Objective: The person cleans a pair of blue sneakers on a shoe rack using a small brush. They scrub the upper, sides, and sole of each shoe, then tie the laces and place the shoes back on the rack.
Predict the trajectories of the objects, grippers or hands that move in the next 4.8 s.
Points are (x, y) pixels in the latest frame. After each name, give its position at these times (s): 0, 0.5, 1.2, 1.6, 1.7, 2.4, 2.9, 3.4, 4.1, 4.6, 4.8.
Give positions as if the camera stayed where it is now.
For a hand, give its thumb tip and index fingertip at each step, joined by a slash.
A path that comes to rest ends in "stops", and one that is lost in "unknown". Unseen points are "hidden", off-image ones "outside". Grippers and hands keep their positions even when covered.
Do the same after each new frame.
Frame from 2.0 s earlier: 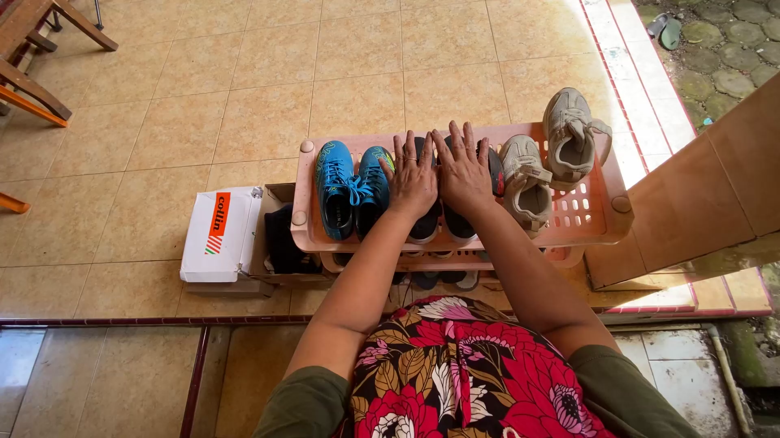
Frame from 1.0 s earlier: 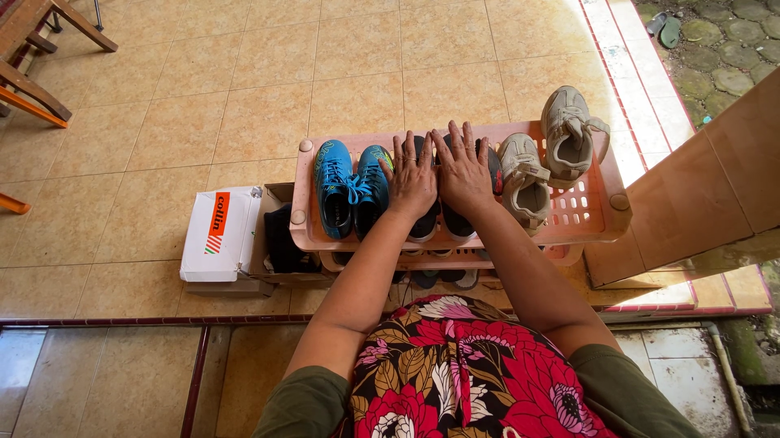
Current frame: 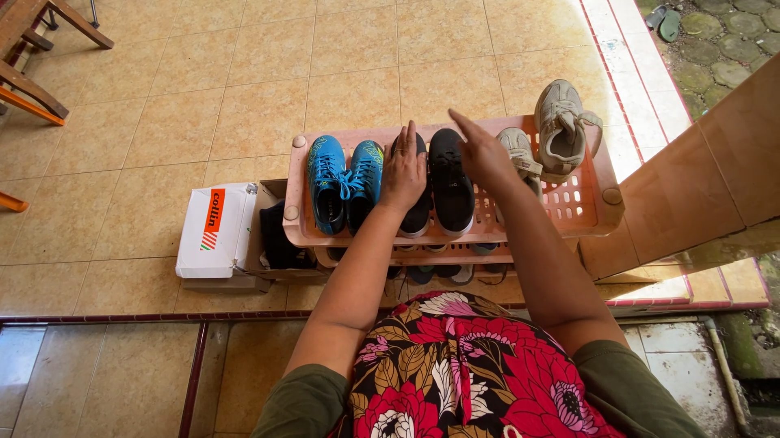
black shoe brush: (481, 159) (471, 154) (483, 136) (436, 158) (422, 153) (416, 142) (415, 141) (419, 146) (406, 150) (397, 154) (416, 140)
blue sneaker with yellow markings: (327, 184) (327, 184) (327, 184) (327, 184) (327, 184) (327, 184) (327, 184) (342, 160) (358, 151) (362, 155) (365, 156)
left hand: (424, 153)/(409, 119) (435, 174)/(423, 143) (432, 170)/(422, 147) (426, 151)/(414, 138) (424, 152)/(413, 137) (361, 168)/(354, 159) (389, 201)/(373, 147) (386, 191)/(376, 160) (368, 163)/(369, 158) stops
right hand: (459, 145)/(453, 113) (469, 193)/(467, 145) (495, 148)/(497, 123) (448, 180)/(444, 147) (432, 197)/(430, 151) (424, 154)/(419, 124) (424, 144)/(421, 121) (425, 148)/(427, 125) (422, 142)/(412, 128) (399, 170)/(400, 138) (421, 143)/(417, 120)

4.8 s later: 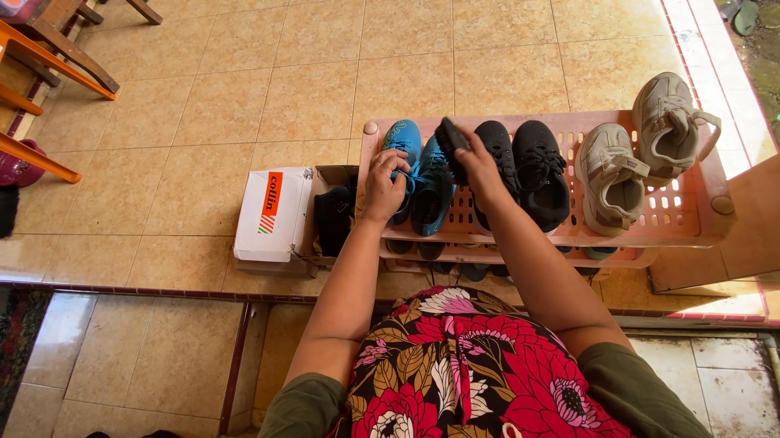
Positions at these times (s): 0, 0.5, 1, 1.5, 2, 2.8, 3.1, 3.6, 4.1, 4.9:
black shoe brush: (453, 150) (445, 157) (449, 156) (448, 158) (450, 157) (454, 154) (453, 154) (454, 154) (457, 155) (434, 164)
left hand: (399, 172)/(405, 171) (417, 170)/(413, 166) (389, 166)/(413, 153) (415, 155)/(410, 157) (367, 121)/(373, 117) (406, 171)/(403, 168) (372, 134)/(386, 138) (416, 175)/(415, 168) (394, 147)/(387, 120) (417, 173)/(410, 154)
right hand: (458, 152)/(455, 127) (446, 154)/(444, 135) (450, 154)/(449, 132) (449, 155)/(448, 135) (452, 155)/(449, 136) (455, 153)/(454, 131) (454, 153)/(453, 132) (454, 153)/(452, 132) (457, 152)/(455, 131) (435, 164)/(425, 139)

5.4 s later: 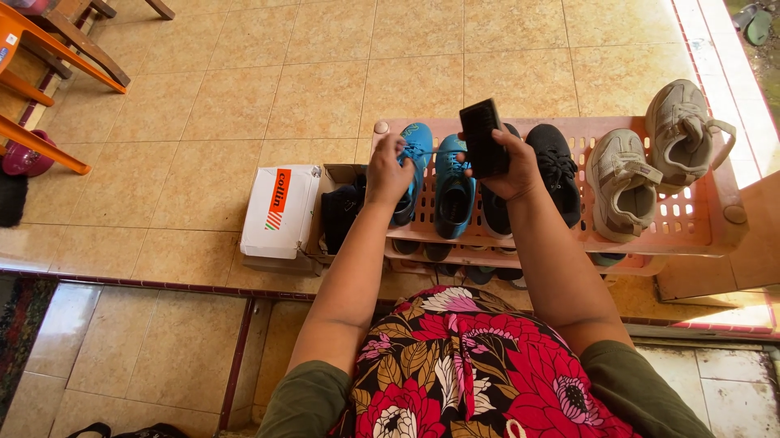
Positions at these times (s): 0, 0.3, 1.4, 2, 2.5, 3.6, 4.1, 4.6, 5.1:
black shoe brush: (484, 137) (507, 128) (502, 110) (487, 123) (488, 131) (581, 107) (600, 129) (611, 162) (554, 138)
blue sneaker with yellow markings: (453, 186) (453, 186) (453, 186) (453, 186) (464, 184) (530, 109) (591, 134) (592, 138) (510, 125)
beige sneaker with strap: (680, 133) (680, 133) (680, 133) (680, 133) (680, 133) (680, 133) (621, 103) (632, 148) (683, 186)
left hand: (408, 158)/(401, 138) (388, 141)/(381, 120) (399, 125)/(379, 81) (430, 158)/(413, 133) (446, 199)/(438, 153) (479, 136)/(465, 101) (533, 148)/(525, 122) (537, 149)/(529, 123) (458, 132)/(465, 111)
right hand: (495, 131)/(473, 115) (522, 121)/(494, 110) (517, 100)/(495, 92) (484, 133)/(490, 97) (484, 136)/(492, 111) (572, 122)/(598, 79) (589, 143)/(609, 113) (607, 172)/(625, 145) (550, 158)/(556, 119)

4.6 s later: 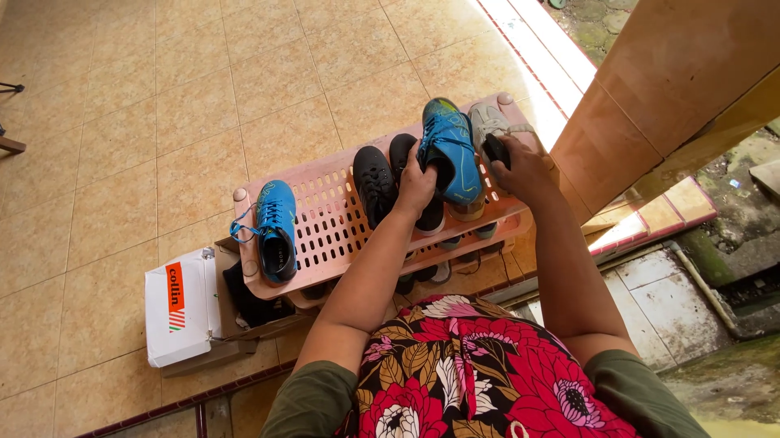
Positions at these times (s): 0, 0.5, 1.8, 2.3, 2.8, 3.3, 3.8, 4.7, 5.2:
black shoe brush: (496, 152) (434, 152) (347, 185) (350, 173) (346, 175) (341, 176) (383, 159) (397, 153) (352, 182)
blue sneaker with yellow markings: (450, 151) (379, 155) (345, 207) (354, 216) (352, 208) (349, 205) (344, 201) (346, 198) (329, 189)
beige sneaker with strap: (500, 140) (534, 161) stops
left hand: (434, 160)/(420, 139) (360, 166)/(361, 146) (330, 219)/(331, 190) (351, 234)/(337, 188) (369, 230)/(335, 185) (366, 234)/(326, 191) (355, 228)/(324, 189) (338, 236)/(324, 187) (346, 229)/(313, 180)
right hand: (495, 161)/(501, 135) (438, 169)/(429, 136) (354, 204)/(337, 182) (355, 193)/(340, 169) (350, 194)/(335, 167) (347, 193)/(332, 168) (405, 144)/(377, 137) (418, 139)/(393, 129) (359, 198)/(339, 177)

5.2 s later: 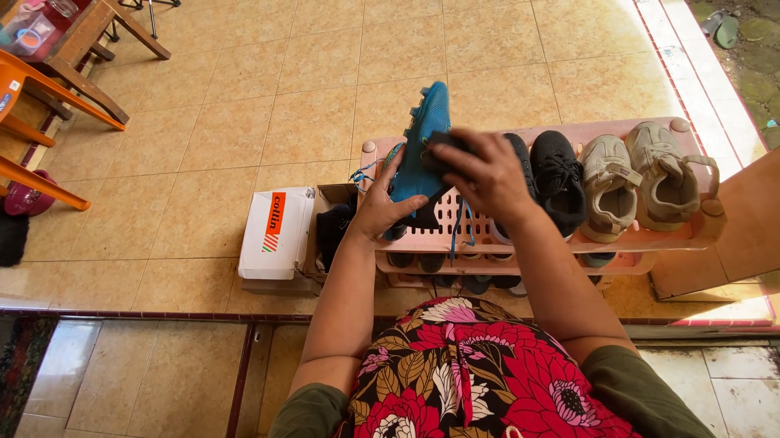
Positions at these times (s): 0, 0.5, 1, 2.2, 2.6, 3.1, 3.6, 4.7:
black shoe brush: (448, 153) (441, 146) (445, 133) (477, 116) (479, 105) (480, 102) (451, 123) (419, 172)
blue sneaker with yellow markings: (423, 156) (423, 165) (428, 168) (424, 168) (430, 172) (433, 171) (411, 152) (424, 157)
left hand: (427, 199)/(407, 144) (429, 200)/(407, 150) (430, 203)/(408, 154) (410, 202)/(406, 165) (421, 209)/(412, 167) (428, 211)/(412, 162) (411, 191)/(397, 155) (411, 188)/(405, 162)
right hand: (449, 172)/(439, 145) (443, 161)/(431, 136) (445, 151)/(434, 125) (469, 134)/(469, 103) (464, 127)/(461, 98) (469, 126)/(465, 95) (444, 153)/(437, 124) (425, 190)/(412, 162)

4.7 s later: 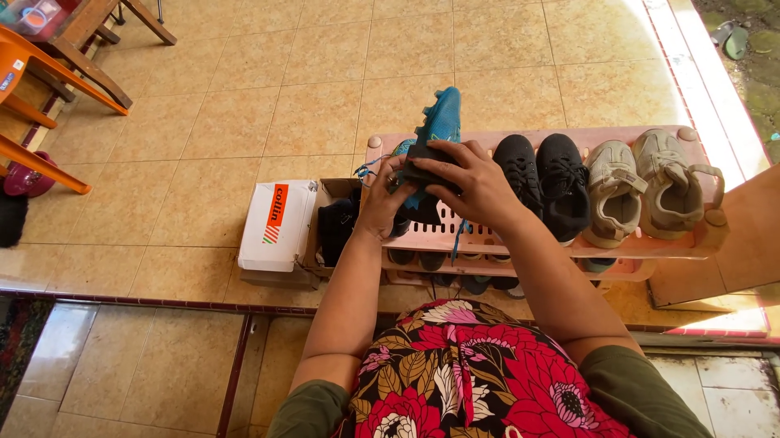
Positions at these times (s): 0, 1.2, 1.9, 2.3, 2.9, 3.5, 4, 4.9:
black shoe brush: (427, 167) (458, 134) (428, 165) (485, 115) (461, 127) (451, 133) (441, 142) (468, 116)
blue sneaker with yellow markings: (431, 152) (422, 149) (413, 162) (414, 162) (413, 169) (401, 167) (409, 171) (420, 171)
left hand: (416, 183)/(412, 156) (402, 196)/(398, 156) (409, 194)/(406, 160) (401, 191)/(399, 154) (397, 192)/(397, 160) (394, 185)/(400, 168) (399, 189)/(398, 165) (403, 192)/(405, 172)
right hand: (432, 186)/(421, 157) (458, 150)/(454, 121) (422, 188)/(416, 157) (470, 139)/(469, 109) (453, 151)/(450, 122) (447, 156)/(442, 127) (437, 164)/(428, 134) (456, 138)/(455, 107)

